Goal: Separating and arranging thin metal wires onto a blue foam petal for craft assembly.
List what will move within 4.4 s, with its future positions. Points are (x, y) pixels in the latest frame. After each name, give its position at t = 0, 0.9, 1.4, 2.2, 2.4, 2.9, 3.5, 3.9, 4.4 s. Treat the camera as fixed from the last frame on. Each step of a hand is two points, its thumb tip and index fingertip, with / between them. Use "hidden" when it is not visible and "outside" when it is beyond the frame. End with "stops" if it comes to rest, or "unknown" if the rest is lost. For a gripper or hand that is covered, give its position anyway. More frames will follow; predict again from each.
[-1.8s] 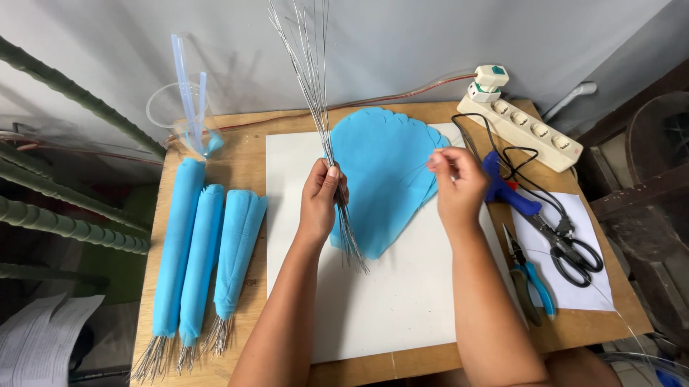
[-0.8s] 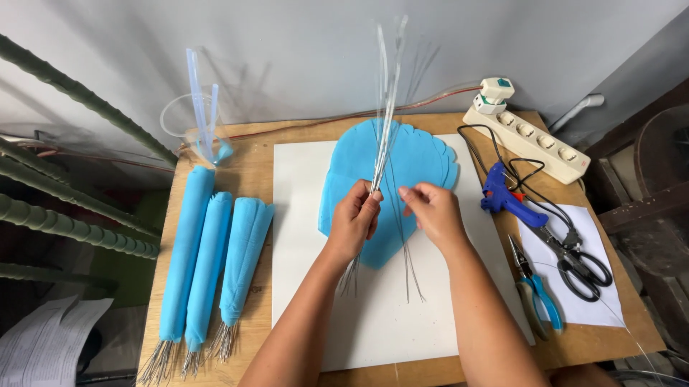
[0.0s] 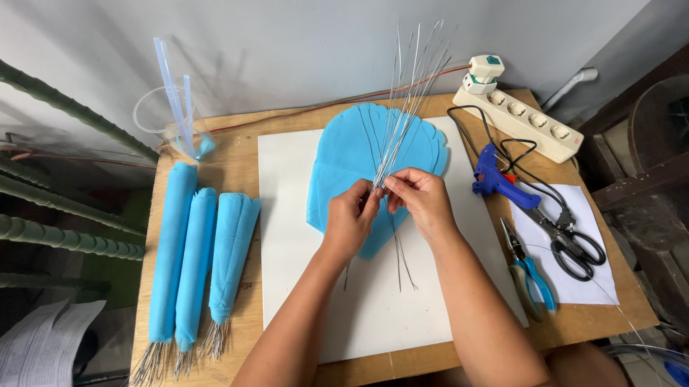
bundle of thin metal wires: (384, 172) (316, 157) (334, 160) (382, 175) (384, 174) (371, 172) (377, 174) (363, 170) (364, 168)
left hand: (378, 191)/(380, 200) (322, 169)/(333, 180) (337, 173)/(345, 185) (379, 192)/(381, 203) (381, 193)/(383, 203) (371, 187)/(375, 197) (375, 189)/(379, 199) (363, 183)/(369, 190) (362, 181)/(371, 188)
right hand: (387, 178)/(385, 182) (456, 153)/(454, 154) (398, 195)/(395, 187) (381, 181)/(383, 185) (384, 184)/(384, 185) (388, 181)/(388, 182) (389, 184)/(392, 181) (416, 170)/(418, 169) (407, 179)/(408, 175)

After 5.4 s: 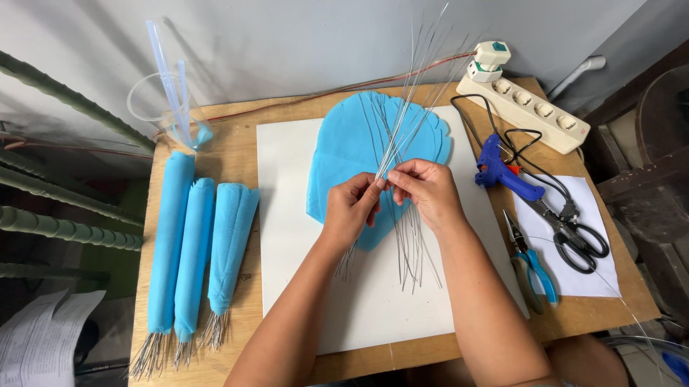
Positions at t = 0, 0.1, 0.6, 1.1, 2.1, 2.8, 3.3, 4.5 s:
bundle of thin metal wires: (384, 167) (382, 167) (382, 166) (378, 165) (336, 152) (391, 173) (360, 161) (352, 160)
left hand: (381, 180)/(387, 191) (381, 180)/(386, 191) (380, 179)/(385, 188) (379, 178)/(384, 187) (342, 161)/(351, 168) (391, 185)/(392, 192) (363, 171)/(371, 182) (353, 166)/(363, 175)
right hand: (388, 173)/(390, 175) (388, 171)/(388, 173) (389, 172)/(388, 174) (391, 170)/(389, 175) (437, 157)/(438, 153) (398, 166)/(396, 170) (435, 154)/(434, 159) (404, 170)/(402, 174)

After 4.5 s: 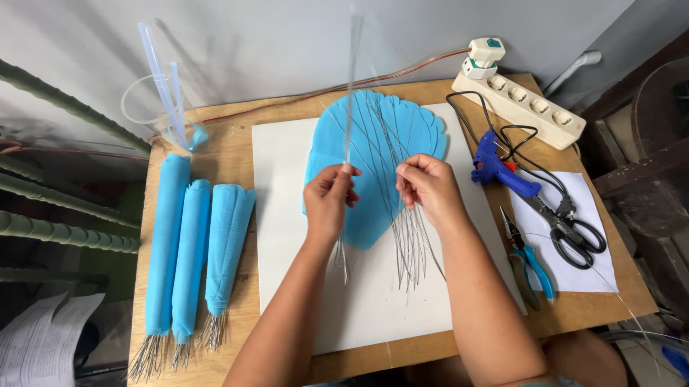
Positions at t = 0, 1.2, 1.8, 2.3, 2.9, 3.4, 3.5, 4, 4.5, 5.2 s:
bundle of thin metal wires: (347, 159) (377, 170) (363, 166) (378, 169) (361, 166) (383, 170) (391, 169) (386, 175) stops
left hand: (347, 166)/(358, 174) (378, 180)/(379, 186) (367, 175)/(371, 179) (380, 181)/(382, 185) (365, 172)/(372, 176) (383, 182)/(387, 184) (387, 186)/(390, 188) (380, 181)/(385, 185) (383, 184)/(380, 185) (379, 180)/(376, 184)
right hand: (399, 169)/(397, 173) (388, 168)/(386, 176) (410, 164)/(412, 167) (397, 165)/(398, 162) (418, 160)/(420, 163) (394, 167)/(393, 165) (387, 170)/(386, 171) (391, 169)/(388, 177) (389, 172)/(389, 176) (389, 178)/(393, 165)

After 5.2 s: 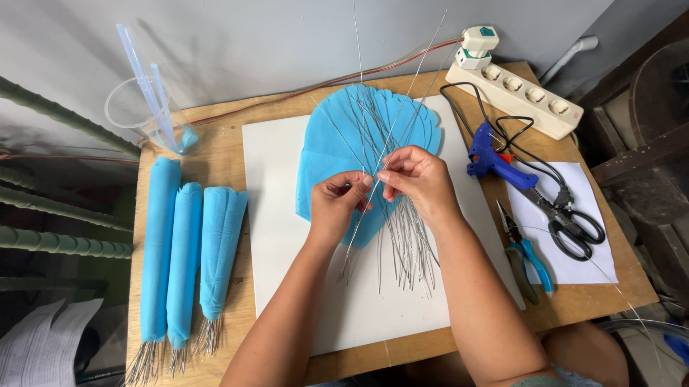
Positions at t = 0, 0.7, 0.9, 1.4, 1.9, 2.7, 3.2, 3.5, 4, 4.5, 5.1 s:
bundle of thin metal wires: (375, 175) (364, 174) (380, 186) (396, 193) (396, 193) (406, 189) (415, 169) (439, 139) (483, 123) (414, 112) (396, 112)
left hand: (371, 177)/(368, 181) (368, 175)/(367, 180) (383, 189)/(380, 192) (357, 171)/(365, 179) (347, 170)/(350, 164) stops
right hand: (380, 176)/(385, 161) (394, 156)/(404, 154) (379, 166)/(379, 167) (403, 163)/(408, 164) (387, 173)/(414, 168) (397, 189)/(410, 185) (409, 161)/(407, 162) (437, 135)/(437, 168) (455, 101)/(452, 153) (377, 113)/(390, 158) (367, 120)/(383, 160)

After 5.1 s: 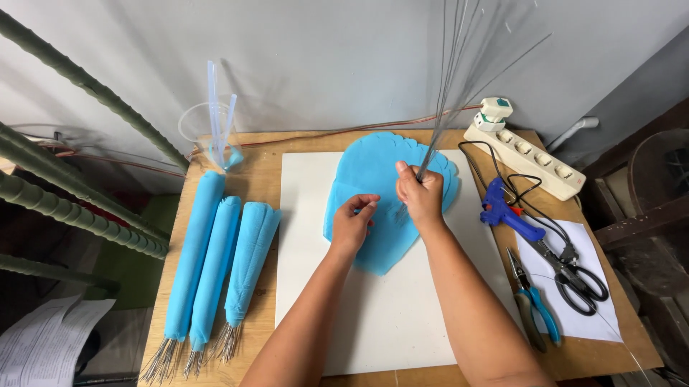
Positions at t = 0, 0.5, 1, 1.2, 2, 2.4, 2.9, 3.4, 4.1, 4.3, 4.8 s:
bundle of thin metal wires: (428, 157) (456, 166) (504, 167) (455, 204) (370, 227) (386, 227) (380, 225) (397, 224) (419, 231) stops
left hand: (372, 204)/(378, 199) (379, 213)/(382, 207) (379, 213)/(383, 207) (380, 211)/(384, 205) (359, 187)/(359, 223) (370, 193)/(375, 198) (371, 191)/(380, 194) (401, 216)/(406, 214) (418, 243)/(424, 243) stops
right hand: (402, 161)/(412, 196) (428, 153)/(430, 189) (480, 152)/(468, 192) (444, 208)/(437, 235) (397, 251)/(396, 277) (403, 246)/(401, 268) (397, 250)/(394, 271) (408, 237)/(392, 253) (425, 226)/(424, 227) stops

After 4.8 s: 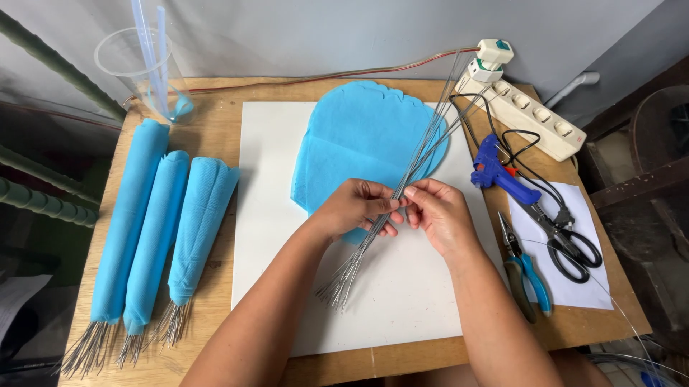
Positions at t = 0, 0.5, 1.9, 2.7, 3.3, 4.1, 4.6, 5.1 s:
bundle of thin metal wires: (397, 193) (397, 195) (343, 166) (371, 160) (373, 164) (340, 158) (341, 152) (368, 162)
left hand: (397, 203)/(401, 207) (396, 209)/(394, 204) (344, 161)/(350, 159) (371, 175)/(370, 173) (372, 175)/(374, 178) (344, 153)/(345, 159) (345, 151)/(349, 153) (369, 171)/(370, 174)
right hand: (408, 188)/(408, 190) (406, 188)/(405, 191) (436, 166)/(437, 169) (376, 148)/(376, 154) (380, 156)/(381, 160) (430, 133)/(428, 134) (396, 139)/(399, 147) (374, 159)/(374, 159)

